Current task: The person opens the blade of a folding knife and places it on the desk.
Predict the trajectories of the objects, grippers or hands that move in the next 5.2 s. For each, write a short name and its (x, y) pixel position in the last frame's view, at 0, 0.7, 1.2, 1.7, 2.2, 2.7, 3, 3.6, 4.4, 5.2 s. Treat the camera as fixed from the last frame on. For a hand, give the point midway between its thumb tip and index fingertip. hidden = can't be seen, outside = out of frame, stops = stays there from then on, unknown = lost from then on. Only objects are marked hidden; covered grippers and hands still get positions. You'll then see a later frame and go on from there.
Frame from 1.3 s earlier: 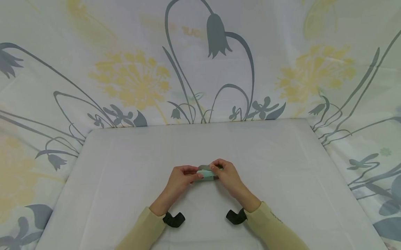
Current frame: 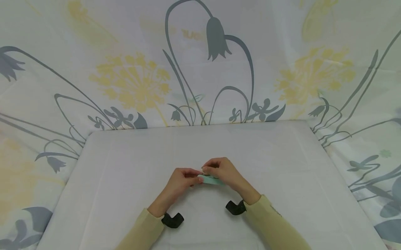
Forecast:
mint green folding knife: (212, 180) (213, 180) (211, 180) (209, 175) (207, 169) (208, 167) (210, 169) (209, 170) (208, 164) (205, 164)
left hand: (204, 176) (202, 175) (199, 173) (194, 169) (192, 165) (193, 166) (198, 170) (197, 169) (196, 165) (189, 163)
right hand: (204, 169) (209, 163) (215, 158) (222, 153) (227, 151) (229, 151) (230, 150) (227, 154) (231, 155) (227, 160)

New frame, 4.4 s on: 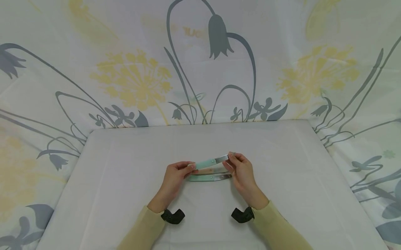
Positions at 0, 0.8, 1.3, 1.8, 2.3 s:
right hand: (232, 155) (228, 160) stops

